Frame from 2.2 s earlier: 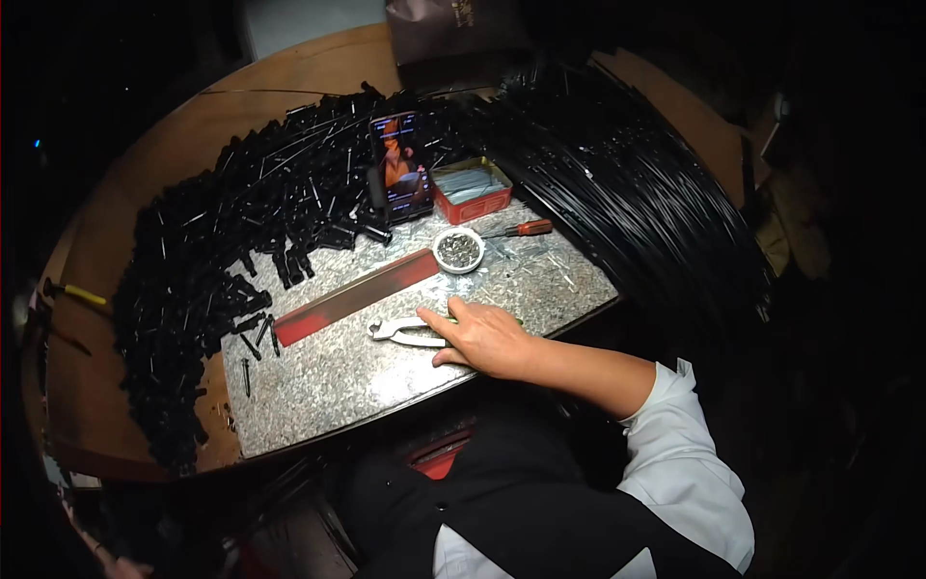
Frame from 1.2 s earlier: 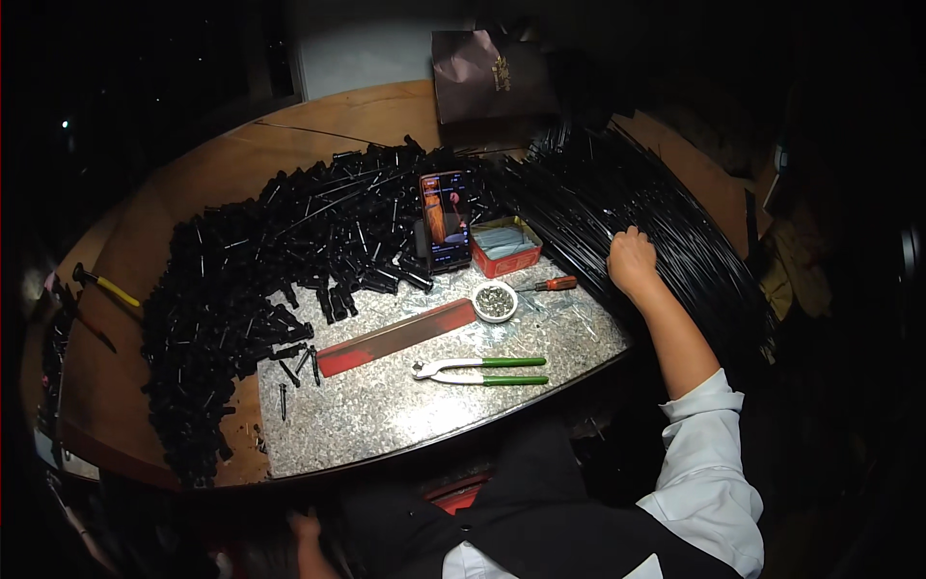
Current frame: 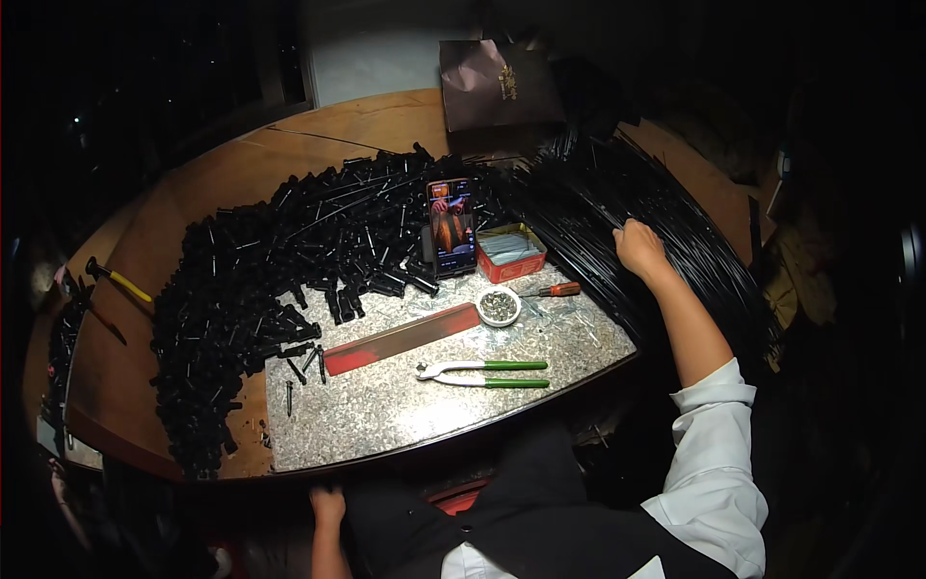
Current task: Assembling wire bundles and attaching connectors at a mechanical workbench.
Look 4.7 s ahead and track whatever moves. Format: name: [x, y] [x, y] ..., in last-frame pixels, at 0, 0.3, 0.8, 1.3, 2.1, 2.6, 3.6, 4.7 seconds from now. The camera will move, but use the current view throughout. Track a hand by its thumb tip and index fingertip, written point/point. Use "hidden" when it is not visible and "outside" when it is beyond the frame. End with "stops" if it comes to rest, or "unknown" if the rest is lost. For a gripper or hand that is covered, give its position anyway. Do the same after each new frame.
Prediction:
bundle of thin black metal ribs: [625, 230] [628, 225] [645, 166] [616, 137] [454, 304] [416, 326] [390, 327] [386, 358]
left hand: [339, 483]/[325, 478] [340, 483]/[325, 482] [348, 490]/[327, 481] [372, 474]/[366, 459] [382, 370]/[313, 333] [430, 394]/[328, 317] [269, 371]/[277, 382] [310, 281]/[320, 270]
right hand: [617, 230]/[629, 235] [619, 221]/[631, 229] [635, 162]/[646, 170] [607, 144]/[624, 158] [467, 328]/[481, 302] [427, 352]/[432, 320] [399, 345]/[405, 324] [448, 417]/[449, 425]

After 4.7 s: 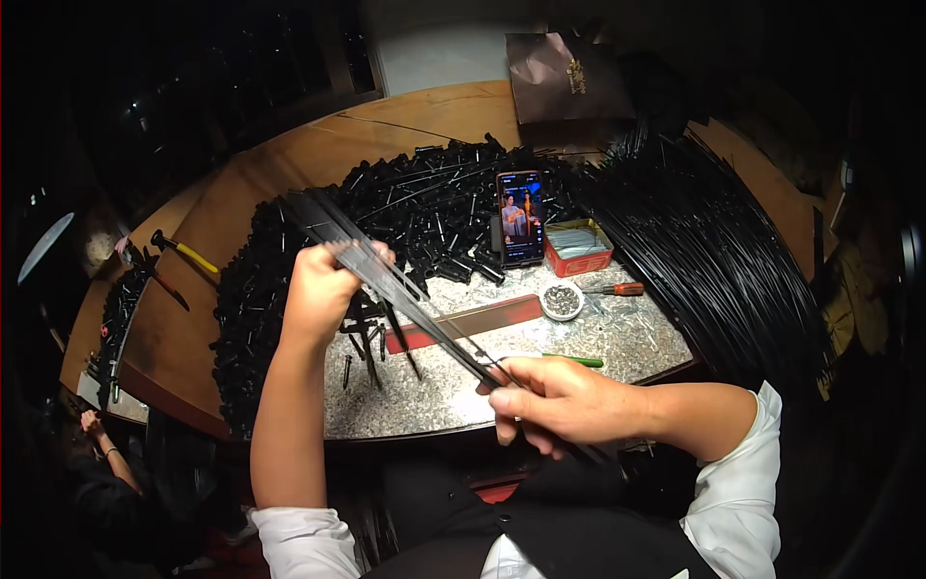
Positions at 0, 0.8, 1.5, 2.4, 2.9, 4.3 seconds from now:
bundle of thin black metal ribs: [441, 340] [444, 415] [457, 390] [455, 375] stops
left hand: [374, 262]/[384, 252] [455, 467]/[467, 412] [483, 450]/[484, 401] [488, 439]/[483, 390] unknown
right hand: [493, 402]/[494, 410] [483, 452]/[482, 449] [515, 461]/[508, 451] [463, 333]/[465, 340] [464, 329]/[464, 339] [462, 321]/[469, 321]

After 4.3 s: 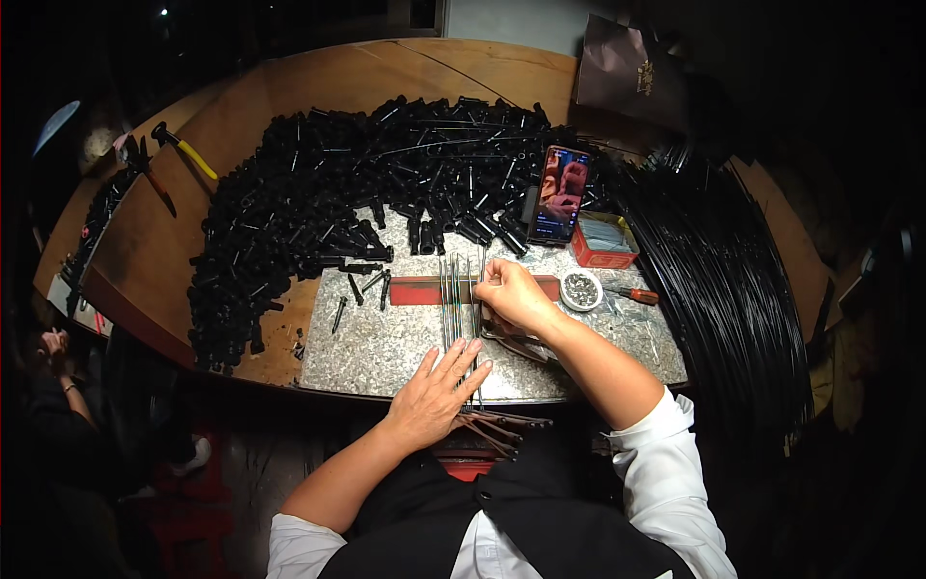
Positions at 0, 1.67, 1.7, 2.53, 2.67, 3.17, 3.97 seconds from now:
right hand: [478, 287]/[485, 288] [472, 291]/[483, 299] [474, 289]/[483, 297] [462, 259]/[470, 266] [465, 254]/[472, 263] [481, 247]/[464, 251] [489, 245]/[469, 243]

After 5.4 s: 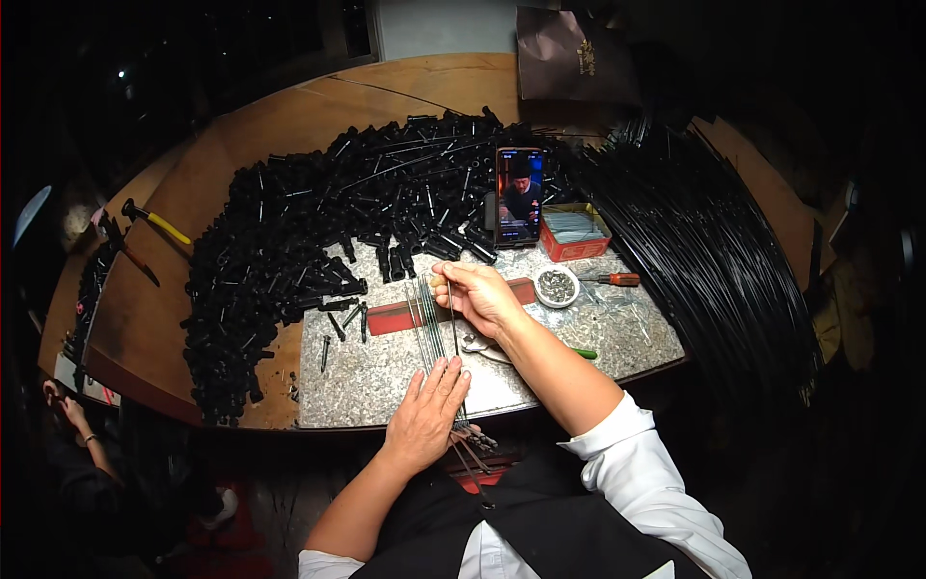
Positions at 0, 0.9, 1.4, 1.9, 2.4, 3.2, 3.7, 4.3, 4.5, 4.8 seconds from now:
right hand: [448, 263]/[434, 268] [442, 262]/[441, 272] [450, 267]/[458, 270] [447, 269]/[455, 269] [454, 286]/[463, 284] [470, 315]/[476, 309] [577, 245]/[579, 242] [645, 247]/[645, 244] stops

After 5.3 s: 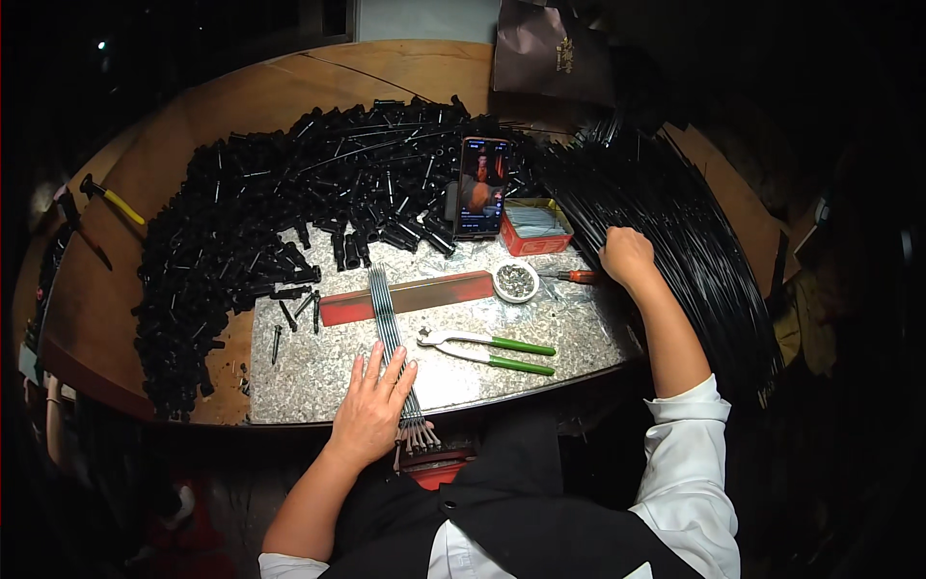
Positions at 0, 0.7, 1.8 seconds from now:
single thin black metal rib: [613, 239] [607, 189] [446, 337]
right hand: [615, 246]/[615, 244] [615, 185]/[608, 188] [422, 350]/[416, 338]

